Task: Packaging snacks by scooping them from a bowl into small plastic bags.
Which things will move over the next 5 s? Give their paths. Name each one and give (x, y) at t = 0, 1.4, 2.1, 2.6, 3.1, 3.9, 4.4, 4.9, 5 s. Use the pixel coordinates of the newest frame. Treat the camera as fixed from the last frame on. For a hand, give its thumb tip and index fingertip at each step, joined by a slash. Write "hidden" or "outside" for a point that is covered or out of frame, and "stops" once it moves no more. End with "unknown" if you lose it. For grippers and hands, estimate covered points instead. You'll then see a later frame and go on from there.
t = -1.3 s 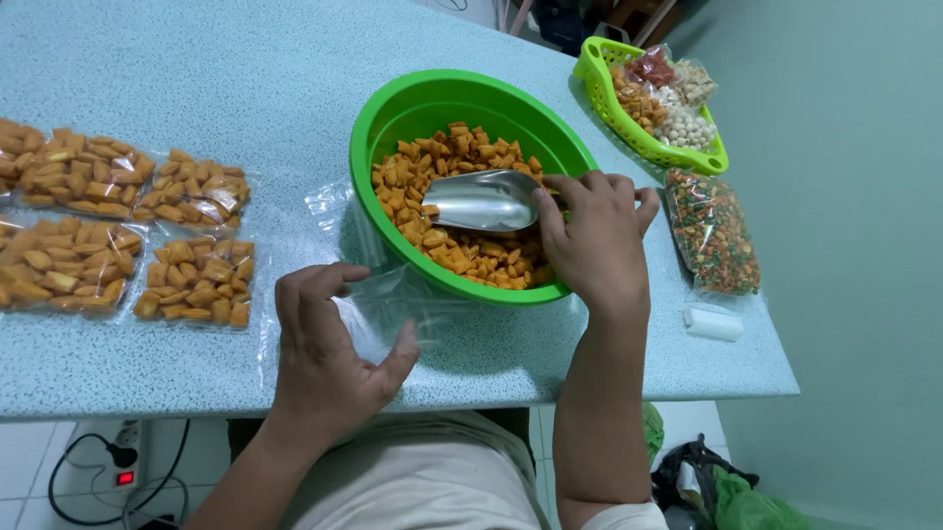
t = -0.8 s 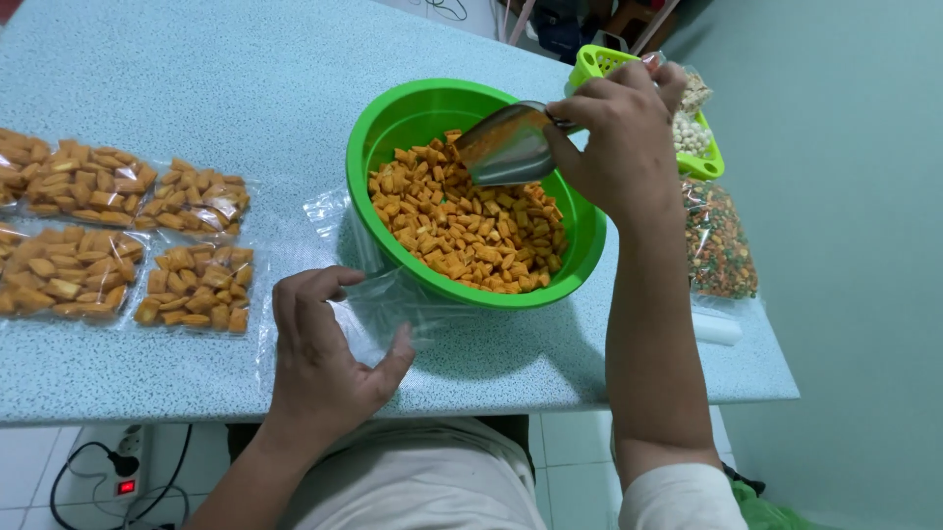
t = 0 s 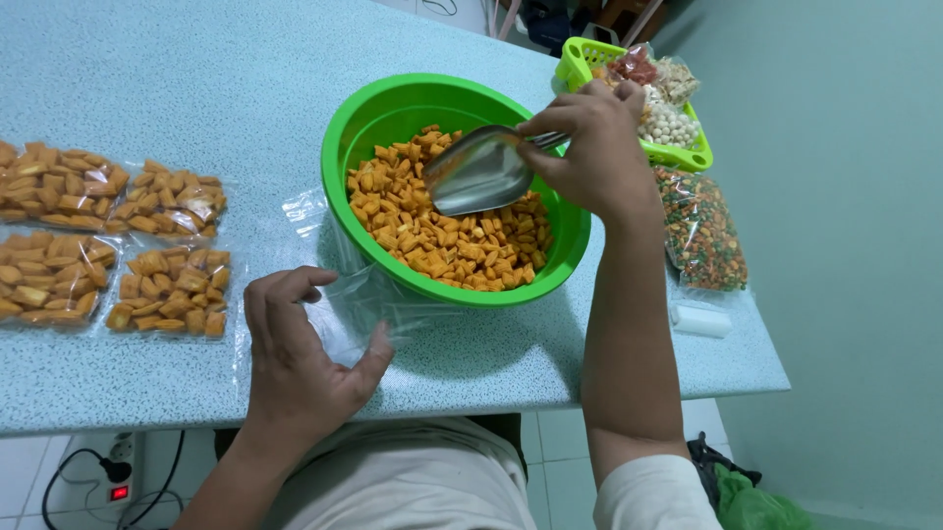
metal scoop: (482, 171) (466, 186) (465, 188) (446, 196) (444, 195) (433, 217) (431, 229) (481, 160) (466, 172)
small clear plastic bag: (362, 305) (351, 315) (342, 314) (333, 300) (339, 291) (348, 298) (346, 301) (351, 295) (355, 294)
left hand: (379, 330)/(327, 282) (374, 334)/(323, 281) (371, 329)/(311, 275) (356, 309)/(299, 263) (370, 325)/(312, 255) (376, 330)/(325, 265) (374, 328)/(327, 266) (388, 321)/(332, 262) (386, 317)/(334, 259)
right hand: (513, 150)/(515, 132) (497, 161)/(498, 148) (502, 163)/(503, 154) (492, 166)/(492, 147) (497, 164)/(497, 145) (482, 191)/(486, 167) (488, 202)/(492, 172) (515, 144)/(513, 127) (491, 153)/(495, 146)

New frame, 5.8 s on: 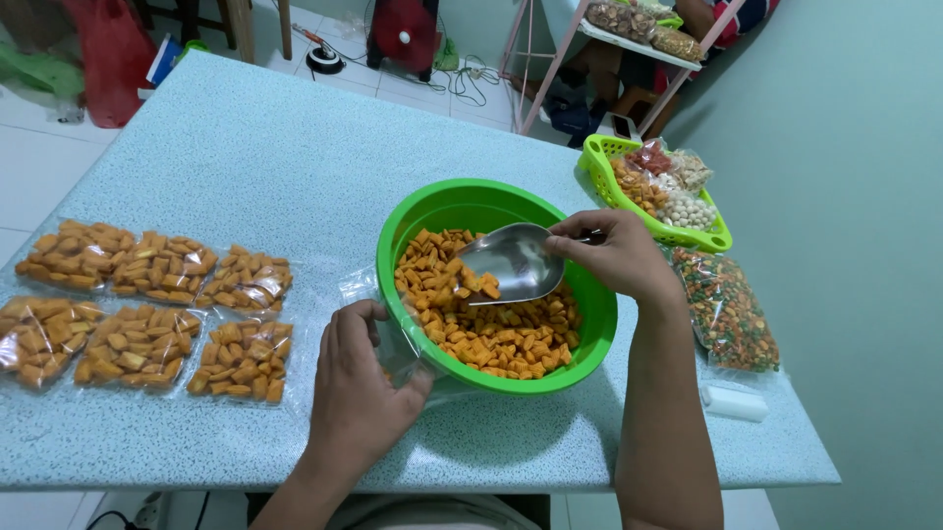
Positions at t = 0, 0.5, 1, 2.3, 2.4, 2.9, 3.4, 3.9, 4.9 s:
metal scoop: (513, 264) (502, 270) (500, 270) (477, 300) (477, 307) (528, 244) (502, 271) stops
small clear plastic bag: (398, 346) (394, 349) (387, 356) (396, 368) (396, 368) (393, 367) stops
left hand: (429, 372)/(384, 319) (429, 375)/(378, 325) (420, 372)/(373, 347) (431, 385)/(383, 348) (430, 387)/(381, 343) (423, 376)/(383, 351) (417, 376)/(381, 352) (427, 371)/(381, 345) (421, 389)/(366, 352)
right hand: (547, 244)/(546, 242) (541, 246)/(539, 242) (542, 247)/(539, 240) (525, 284)/(533, 265) (524, 289)/(533, 270) (579, 231)/(583, 225) (529, 249)/(533, 241) (530, 247)/(532, 242) (539, 247)/(538, 240)

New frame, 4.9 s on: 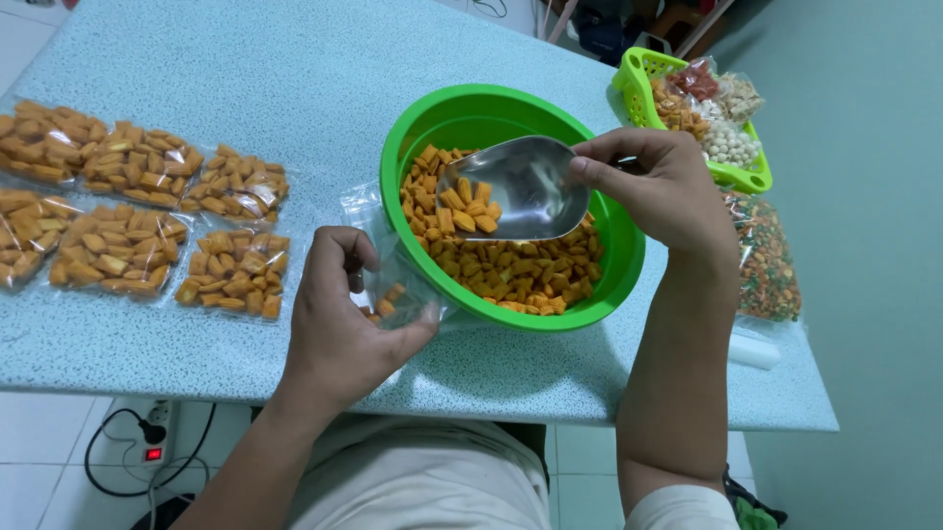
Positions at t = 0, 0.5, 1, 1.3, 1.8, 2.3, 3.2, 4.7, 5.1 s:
metal scoop: (519, 188) (504, 216) (507, 229) (503, 228) (505, 231) (551, 193) (500, 186) stops
small clear plastic bag: (395, 289) (396, 294) (397, 296) (399, 295) (397, 291) (392, 286) (408, 280) (427, 290) (430, 295)
left hand: (430, 315)/(371, 271) (428, 316)/(373, 267) (432, 325)/(376, 266) (432, 324)/(378, 267) (432, 319)/(378, 264) (421, 290)/(356, 255) (459, 312)/(357, 241) (420, 361)/(418, 309) (419, 363)/(415, 304)
right hand: (573, 165)/(572, 158) (563, 184)/(563, 167) (569, 207)/(578, 184) (567, 207)/(577, 179) (566, 210)/(584, 191) (597, 166)/(599, 166) (462, 268)/(469, 256) (482, 225)/(484, 190) (499, 236)/(509, 225)

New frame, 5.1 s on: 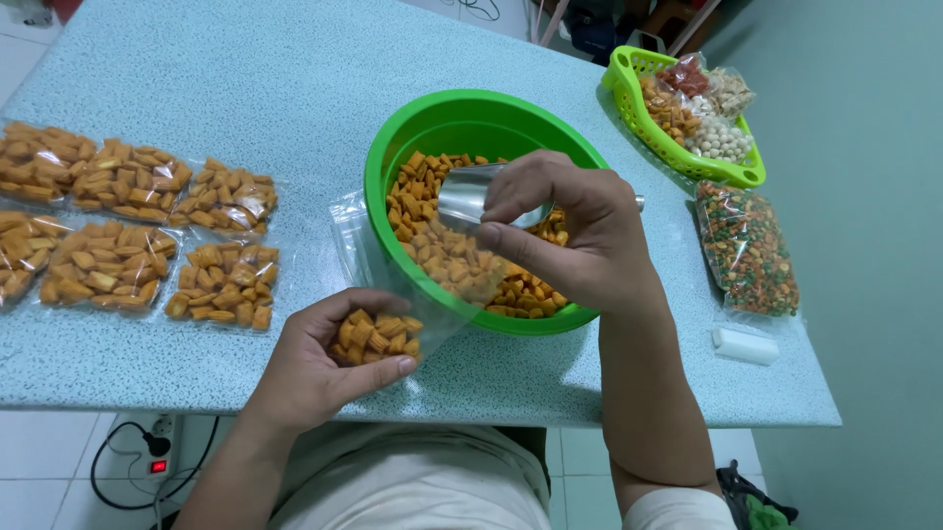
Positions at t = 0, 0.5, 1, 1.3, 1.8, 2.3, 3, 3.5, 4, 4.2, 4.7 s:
metal scoop: (479, 196) (479, 196) (479, 196) (479, 196) (479, 196) (479, 196) (529, 155) (505, 159) (483, 158) (486, 153) (504, 163)
small clear plastic bag: (413, 297) (411, 294) (393, 272) (380, 267) (381, 276) (373, 260) (386, 258) (393, 262) stops
left hand: (406, 366)/(401, 307) (399, 353)/(385, 283) (362, 327)/(352, 279) (354, 318)/(344, 271) (322, 290)/(333, 272) (290, 273)/(322, 264) (300, 270)/(334, 268) (307, 279)/(337, 270) stops
right hand: (476, 236)/(486, 225) (474, 258)/(486, 246) (467, 238)/(463, 221) (455, 225)/(449, 216) (468, 219)/(457, 206) (549, 186)/(561, 172) (553, 173)/(566, 163) stops

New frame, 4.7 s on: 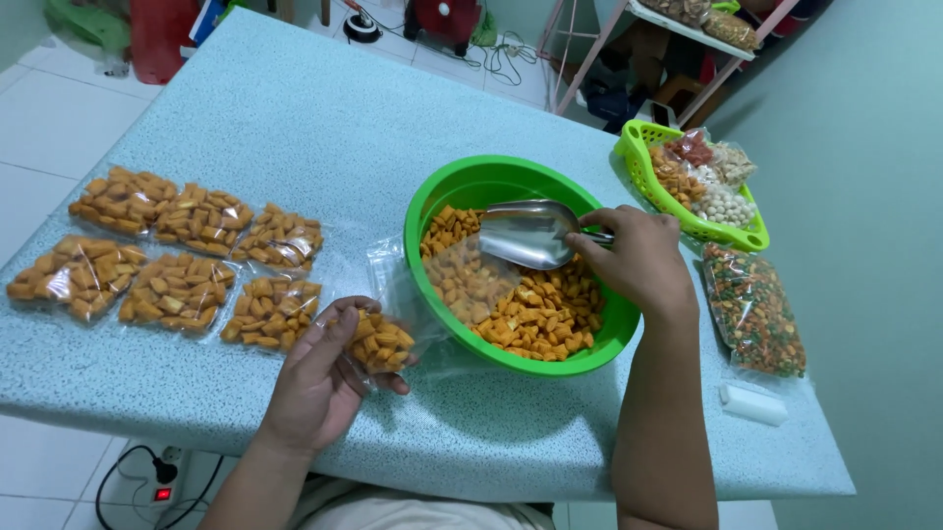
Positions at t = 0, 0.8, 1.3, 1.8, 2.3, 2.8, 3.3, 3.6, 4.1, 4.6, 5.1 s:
metal scoop: (530, 234) (539, 209) (520, 249) (545, 223) (535, 232) (533, 232) (550, 211) (525, 240) (520, 242) (521, 256) (523, 261)
small clear plastic bag: (423, 309) (422, 310) (420, 313) (424, 311) (424, 313) (422, 312) (422, 308) (424, 311) (412, 308) (440, 330) (423, 311)
left hand: (350, 316)/(373, 308) (349, 317)/(373, 310) (351, 319)/(374, 310) (351, 316)/(374, 310) (351, 318)/(374, 310) (351, 317)/(374, 311) (350, 312)/(374, 308) (354, 315)/(375, 307) (355, 323)/(367, 307) (386, 336)/(401, 315) (362, 330)/(374, 307)
right hand: (565, 236)/(578, 226) (579, 212)/(582, 191) (568, 249)/(567, 221) (590, 224)/(594, 204) (577, 233)/(579, 212) (577, 229)/(581, 212) (589, 217)/(593, 196) (556, 225)/(561, 214) (548, 223)/(549, 213) (546, 233)/(546, 216) (547, 237)/(547, 221)

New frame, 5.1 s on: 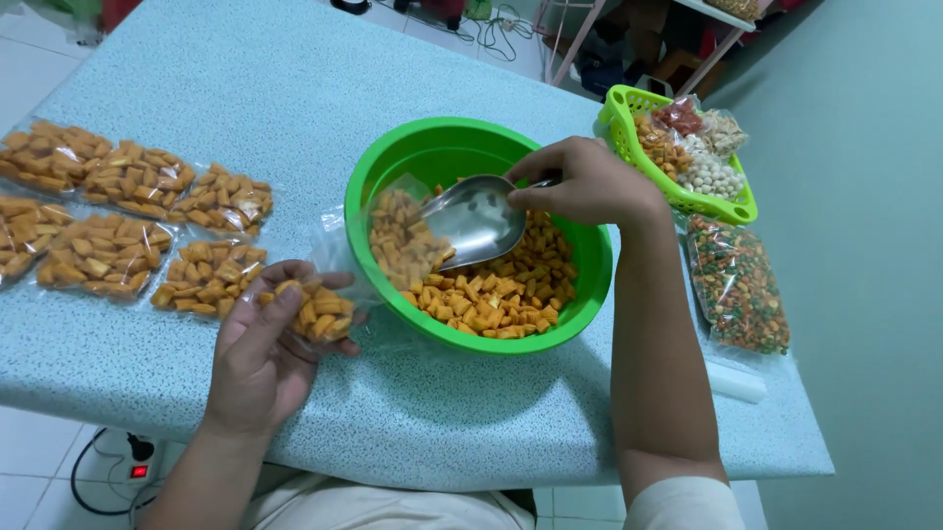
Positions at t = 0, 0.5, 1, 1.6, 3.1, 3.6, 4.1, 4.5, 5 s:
metal scoop: (474, 221) (523, 171) (505, 182) (512, 195) (473, 179) (478, 221) (429, 233) stops
small clear plastic bag: (362, 274) (368, 272) (371, 279) (375, 278) (362, 277) (365, 278) (362, 278) (365, 257) (337, 266)
left hand: (289, 291)/(308, 269) (293, 292)/(309, 274) (301, 298)/(311, 278) (312, 296)/(317, 279) (315, 295)/(321, 277) (314, 296)/(322, 279) (312, 295)/(321, 278) (350, 337)/(344, 274) (345, 337)/(328, 292)
right hand: (504, 197)/(508, 181) (583, 163)/(570, 147) (573, 176)/(572, 145) (580, 183)/(581, 151) (551, 176)/(562, 127) (525, 199)/(529, 196) (445, 237)/(436, 235) (436, 181)/(434, 172) (370, 305)/(356, 238)

